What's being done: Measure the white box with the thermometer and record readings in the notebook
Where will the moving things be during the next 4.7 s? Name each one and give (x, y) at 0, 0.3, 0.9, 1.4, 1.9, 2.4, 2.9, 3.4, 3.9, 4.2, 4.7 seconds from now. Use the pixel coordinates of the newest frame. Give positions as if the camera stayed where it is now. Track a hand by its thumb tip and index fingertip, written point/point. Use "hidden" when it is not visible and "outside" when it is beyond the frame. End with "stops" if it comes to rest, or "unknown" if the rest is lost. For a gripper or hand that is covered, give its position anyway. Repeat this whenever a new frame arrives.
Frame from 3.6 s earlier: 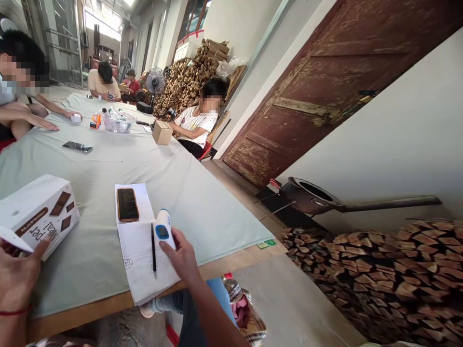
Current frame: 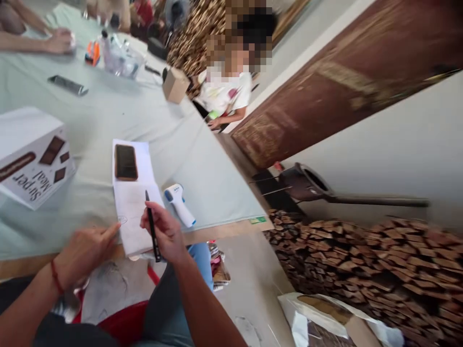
white Super Meal box: (33, 157) (33, 157) (33, 157) (33, 157) (33, 157) (33, 157) (33, 157) (33, 157) (33, 157) (33, 157) (54, 173)
black pen: (152, 227) (145, 225) (144, 224) (142, 225) (145, 224) (144, 225) (146, 224) (148, 223) (153, 224) (148, 220) (150, 217)
left hand: (107, 240)/(119, 229) (102, 245)/(119, 235) (104, 246)/(120, 237) (103, 246)/(119, 239) (104, 247)/(120, 239) (104, 246)/(120, 239) (104, 246)/(121, 239) (108, 245)/(119, 239) (108, 246)/(118, 240) (104, 232)/(111, 223) unknown
right hand: (144, 226)/(142, 208) (140, 222)/(132, 218) (131, 225)/(132, 226) (128, 227)/(128, 229) (130, 227)/(130, 229) (130, 227)/(130, 229) (131, 226)/(132, 228) (135, 224)/(135, 227) (137, 221)/(137, 224) (156, 209)/(144, 200) (171, 210)/(173, 206)

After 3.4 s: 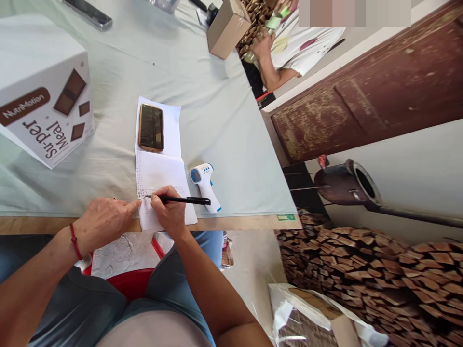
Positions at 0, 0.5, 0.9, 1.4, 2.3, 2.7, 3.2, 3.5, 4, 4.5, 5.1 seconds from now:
white Super Meal box: (45, 92) (45, 92) (45, 92) (66, 115) (100, 153) (102, 154) (72, 133) (50, 116) (3, 82) stops
white and blue infrared thermometer: (205, 185) (205, 185) (205, 185) (200, 179) (138, 171) (138, 174) (169, 179) (190, 185) (201, 171) (206, 181) (206, 181)
left hand: (124, 213)/(135, 208) (124, 213)/(134, 209) (122, 200)/(131, 192) unknown
right hand: (155, 196)/(155, 199) (158, 193)/(158, 197) (180, 183)/(167, 171) (195, 186)/(197, 183) (124, 177)/(114, 168) (123, 177)/(116, 166) (163, 194)/(150, 175) (181, 199)/(171, 174) (198, 179)/(203, 172) (182, 181)/(172, 168) (149, 198)/(151, 197)

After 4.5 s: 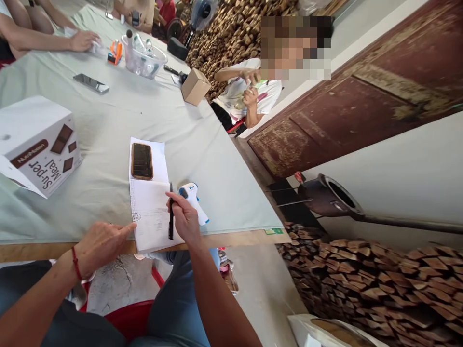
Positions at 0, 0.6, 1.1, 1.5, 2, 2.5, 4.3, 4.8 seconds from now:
black pen: (171, 212) (168, 219) (164, 226) (164, 227) (165, 226) (165, 226) (172, 226) (162, 209)
left hand: (120, 236)/(135, 227) (119, 239)/(135, 231) (119, 237)/(134, 234) (121, 238)/(132, 236) (122, 237)/(133, 236) (122, 238)/(133, 236) (124, 236)/(133, 236) (110, 209)/(112, 196)
right hand: (172, 204)/(163, 193) (145, 221)/(147, 220) (144, 223)/(144, 225) (143, 224)/(143, 227) (145, 224)/(144, 227) (145, 224)/(145, 227) (150, 221)/(150, 225) (177, 201)/(165, 189)

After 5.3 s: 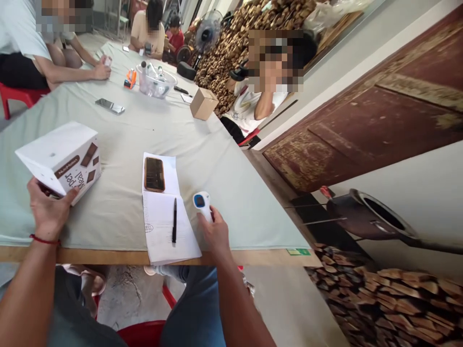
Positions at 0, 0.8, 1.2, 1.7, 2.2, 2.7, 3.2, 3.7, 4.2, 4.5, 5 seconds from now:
white Super Meal box: (64, 162) (121, 191) (122, 192) (98, 175) (71, 156) stops
white and blue infrared thermometer: (204, 207) (147, 228) (146, 227) (183, 219) (200, 209) (205, 219) stops
black pen: (174, 222) (174, 222) (174, 222) (174, 222) (174, 222) (179, 217) (193, 238) (180, 236) stops
left hand: (81, 185)/(49, 173) (113, 199)/(103, 191) (115, 199)/(104, 192) unknown
right hand: (198, 212)/(203, 206) (140, 234)/(142, 241) (138, 234)/(140, 241) (172, 229)/(163, 213) (199, 218)/(202, 209) (176, 214)/(172, 202) (189, 231)/(175, 222) (159, 233)/(159, 232) (156, 234)/(155, 237) stops

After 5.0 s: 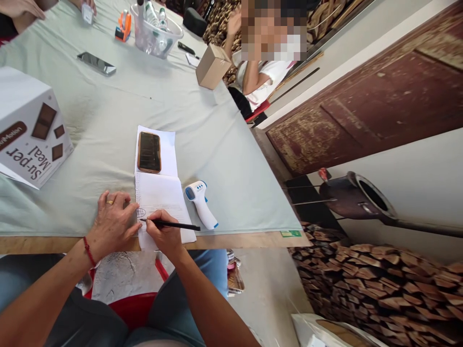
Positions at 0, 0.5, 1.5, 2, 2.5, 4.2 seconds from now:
white Super Meal box: (33, 126) (33, 126) (33, 126) (33, 126) (33, 126) (69, 160)
white and blue infrared thermometer: (201, 203) (201, 203) (201, 203) (201, 203) (201, 203) (175, 205)
left hand: (135, 220)/(137, 209) (135, 220)/(138, 209) (136, 219)/(137, 208) (136, 219)/(138, 209) (136, 220)/(138, 209) (58, 173)/(54, 165)
right hand: (148, 221)/(148, 223) (147, 221)/(148, 224) (150, 221)/(150, 223) (150, 221)/(150, 224) (153, 220)/(152, 221) (163, 220)/(160, 218)

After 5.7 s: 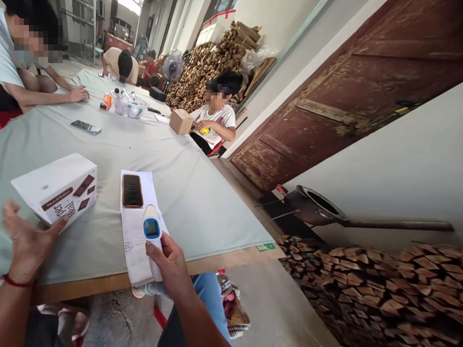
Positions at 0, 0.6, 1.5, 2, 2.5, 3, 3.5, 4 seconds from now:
white and blue infrared thermometer: (153, 236) (175, 220) (180, 234) stops
black pen: (153, 238) (153, 238) (168, 262) (159, 260) (157, 261) (158, 261) (157, 261) (162, 259)
left hand: (67, 214)/(24, 198) (124, 250)/(123, 233) (126, 258)/(128, 246) stops
right hand: (147, 243)/(144, 230) (165, 228)/(169, 222) (143, 257)/(139, 256) (137, 259)/(137, 261) (137, 260)/(136, 263) (137, 259)/(138, 262) (138, 259)/(138, 262) (141, 257)/(141, 260)

